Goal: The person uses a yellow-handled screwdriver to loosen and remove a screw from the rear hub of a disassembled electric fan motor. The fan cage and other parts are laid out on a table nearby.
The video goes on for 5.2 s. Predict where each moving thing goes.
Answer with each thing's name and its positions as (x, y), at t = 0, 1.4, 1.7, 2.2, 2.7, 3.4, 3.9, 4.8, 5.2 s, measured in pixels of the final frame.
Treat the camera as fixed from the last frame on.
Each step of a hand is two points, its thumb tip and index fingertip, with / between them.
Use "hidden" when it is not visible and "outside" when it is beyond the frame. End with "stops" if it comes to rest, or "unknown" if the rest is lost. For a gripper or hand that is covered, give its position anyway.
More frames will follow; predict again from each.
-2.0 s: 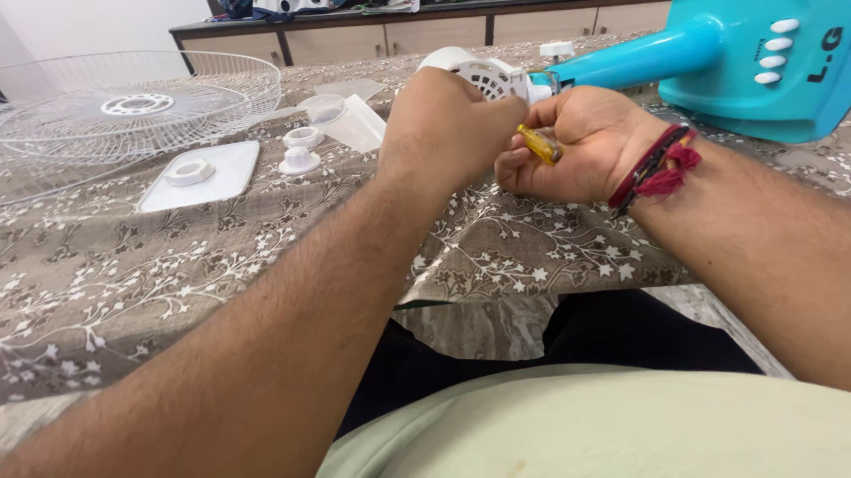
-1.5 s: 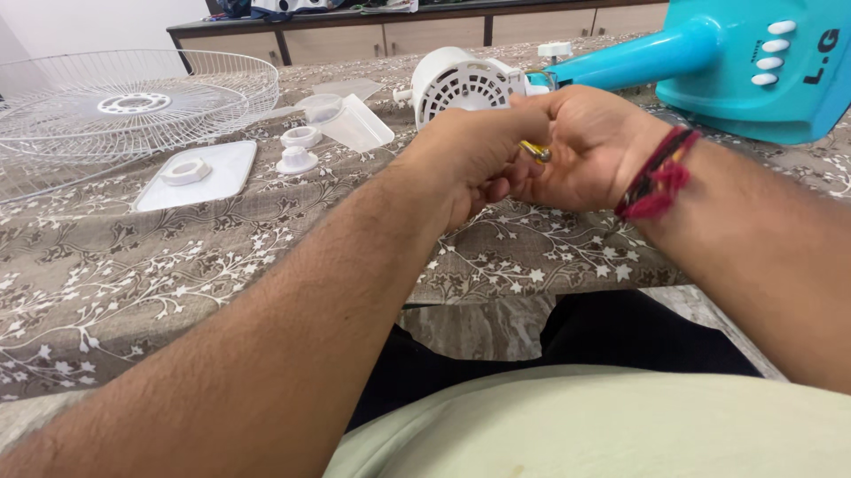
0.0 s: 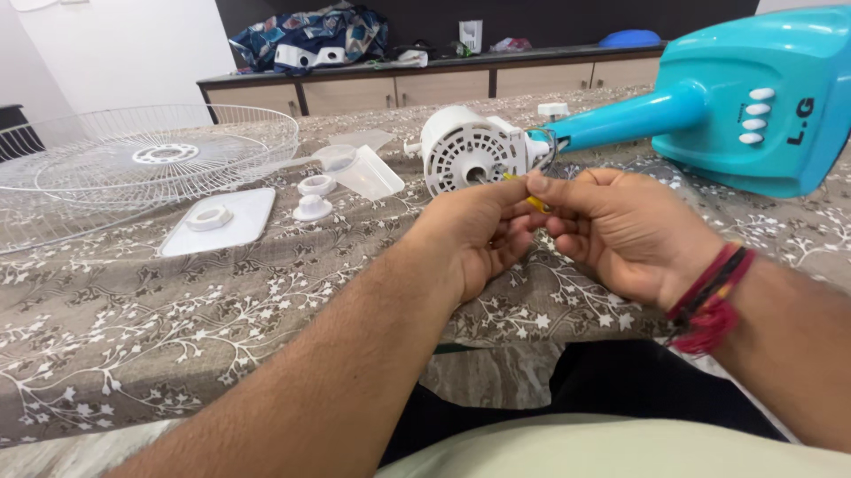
yellow-handled screwdriver: (532, 200) (521, 196) (524, 198) (529, 202) (520, 192) (508, 179) (490, 184) (457, 192) (435, 166)
left hand: (526, 181)/(527, 201) (522, 171)/(512, 192) (529, 171)/(520, 196) (529, 174)/(515, 200) (528, 171)/(520, 201) (526, 176)/(517, 202) (522, 179)/(514, 202) (470, 176)/(462, 200) (442, 188)/(440, 215)
right hand: (549, 180)/(559, 195) (541, 189)/(541, 186) (538, 189)/(545, 186) (540, 184)/(545, 195) (541, 189)/(552, 195) (531, 196)/(537, 203) (529, 198)/(540, 203) (527, 147)/(524, 156) (498, 153)/(499, 156)

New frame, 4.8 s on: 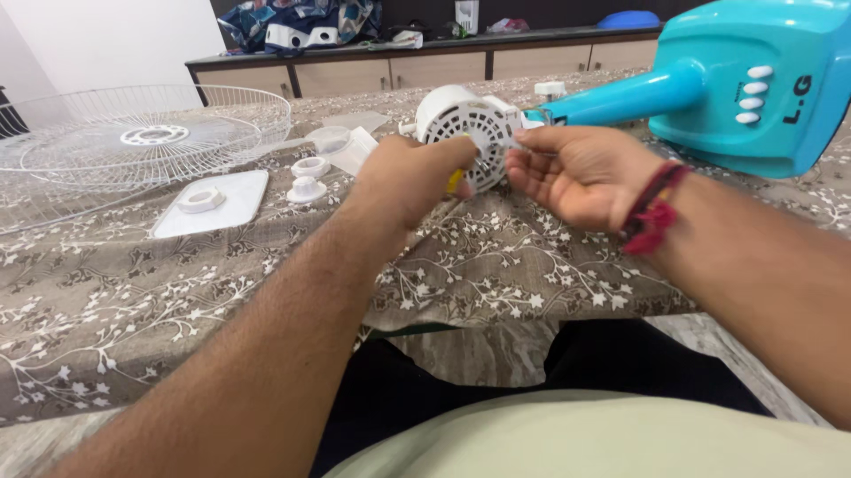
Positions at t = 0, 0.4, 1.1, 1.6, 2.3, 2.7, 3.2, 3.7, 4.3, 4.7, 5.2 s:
yellow-handled screwdriver: (455, 178) (432, 151) (433, 156) (435, 161) (458, 117) (471, 126) (469, 154) (544, 177) (533, 185) stops
white square plastic lid: (210, 206) (210, 206) (210, 206) (210, 206) (210, 206) (210, 206) (210, 206) (210, 206) (252, 210) (264, 216) (265, 217)
white plastic ring nut: (199, 199) (199, 199) (199, 199) (199, 199) (199, 199) (199, 199) (199, 199) (223, 204) (243, 208) (257, 211) (252, 211)
white plastic knob cap: (306, 190) (306, 190) (306, 190) (306, 190) (306, 190) (306, 190) (306, 190) (306, 190) (306, 190) (332, 199) (336, 193)
left hand: (468, 161)/(459, 186) (439, 173)/(437, 201) (437, 176)/(440, 200) (437, 178)/(440, 203) (467, 146)/(464, 156) (475, 154)/(468, 154) (472, 176)/(466, 173) (275, 174)/(266, 167) (238, 206)/(227, 202) (251, 207)/(243, 202) (235, 190)/(232, 192)
right hand: (526, 133)/(523, 142) (497, 139)/(498, 142) (499, 154)/(509, 158) (602, 156)/(600, 154) (489, 147)/(486, 143) (482, 140)/(479, 148) (467, 134)/(478, 147) (555, 152)/(558, 160) (542, 164)/(548, 174) stops

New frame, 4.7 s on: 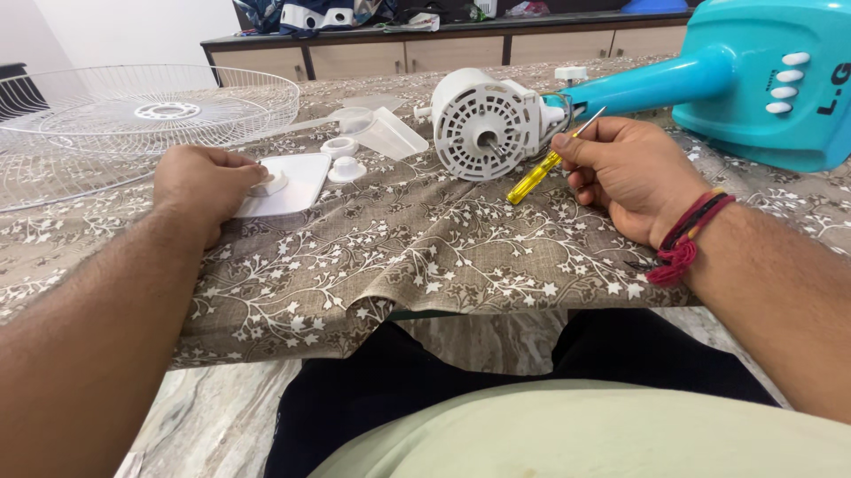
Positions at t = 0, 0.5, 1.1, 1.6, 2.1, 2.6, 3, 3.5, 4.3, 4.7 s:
yellow-handled screwdriver: (549, 162) (550, 159) (569, 135) (535, 133) (516, 126) (504, 124) (506, 123) (509, 135) (502, 134) (498, 134)
left hand: (263, 178)/(256, 173) (247, 161)/(245, 163) (454, 131)/(445, 139) (508, 139)/(453, 87) (503, 137)/(461, 76) (482, 114)/(461, 102) (504, 113)/(500, 142) (495, 110)/(491, 121) (514, 102)/(498, 150) (497, 108)/(495, 149)
right hand: (558, 140)/(564, 151) (559, 136)/(563, 148) (573, 114)/(551, 139) (548, 133)/(543, 132) (528, 126)/(523, 126) (510, 135)/(523, 120) (505, 132)/(515, 115) (528, 116)/(528, 126) (511, 113)/(524, 126) (510, 129)/(509, 125)

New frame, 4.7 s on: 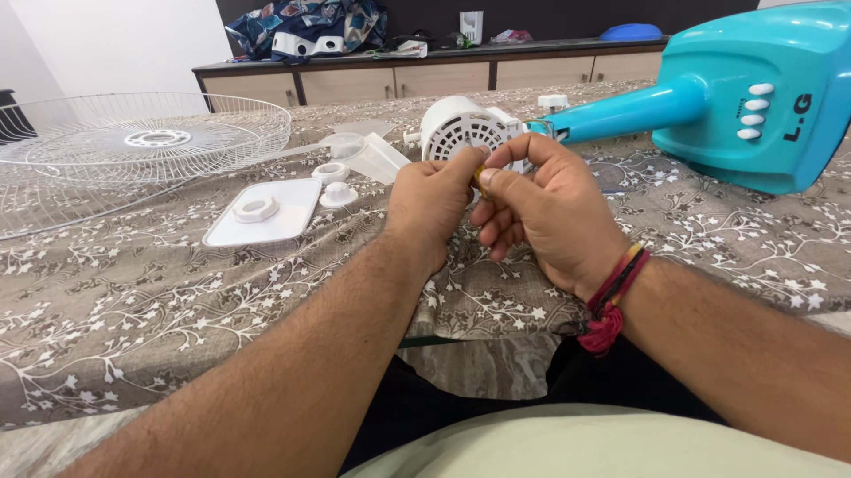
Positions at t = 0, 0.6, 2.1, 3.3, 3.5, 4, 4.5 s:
right hand: (489, 174)/(488, 170) (482, 178)/(486, 165) (483, 187)/(480, 177) stops

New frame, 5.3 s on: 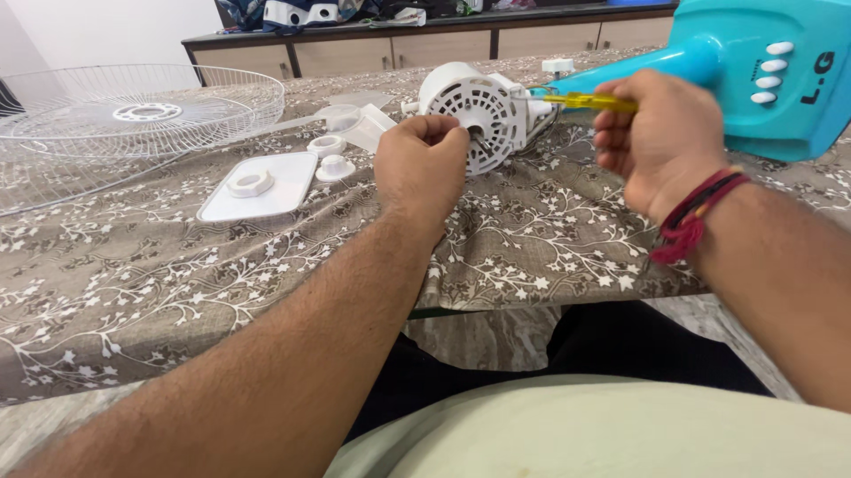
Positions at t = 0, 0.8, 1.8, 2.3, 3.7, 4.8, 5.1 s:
yellow-handled screwdriver: (574, 101) (537, 91) (522, 129) hidden hidden (489, 143) (487, 139)
left hand: (462, 134)/(457, 131) (469, 165)/(454, 105) (480, 109)/(481, 145) (471, 113)/(471, 148) (470, 109)/(471, 144) (474, 118)/(477, 145) (479, 115)/(480, 150)
right hand: (619, 84)/(602, 90) (559, 69)/(553, 82) (492, 123)/(481, 114) (480, 150)/(474, 137) (478, 153)/(460, 143) (481, 153)/(473, 141) (480, 158)/(473, 134)

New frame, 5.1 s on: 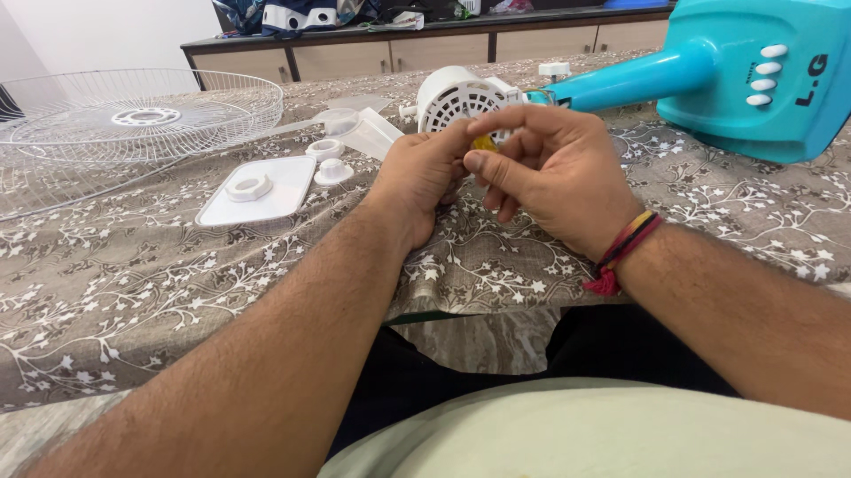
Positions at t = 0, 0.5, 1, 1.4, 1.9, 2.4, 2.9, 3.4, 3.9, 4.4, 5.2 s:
yellow-handled screwdriver: (483, 143) (486, 156) (483, 151) (471, 142) (494, 119) (538, 109) (532, 110) (508, 124) (494, 126) (496, 122) (497, 129)
white vented motor cover: (467, 106) (467, 106) (467, 106) (467, 106) (467, 106) (470, 137) (468, 132) stops
left hand: (474, 119)/(476, 154) (481, 119)/(479, 157) (477, 116)/(477, 159) (471, 123)/(481, 157) (477, 116)/(476, 157) (451, 121)/(438, 86) (454, 114)/(444, 90) (460, 113)/(444, 94) (464, 105)/(444, 94) (461, 113)/(444, 98) (457, 114)/(444, 91)
right hand: (475, 162)/(469, 138) (470, 169)/(467, 157) (473, 163)/(472, 149) (473, 164)/(465, 157) (513, 121)/(502, 118) (570, 86)/(552, 102) (565, 82)/(548, 114) (527, 121)/(521, 136) (500, 120)/(504, 146) (506, 120)/(512, 131) (510, 126)/(491, 147)

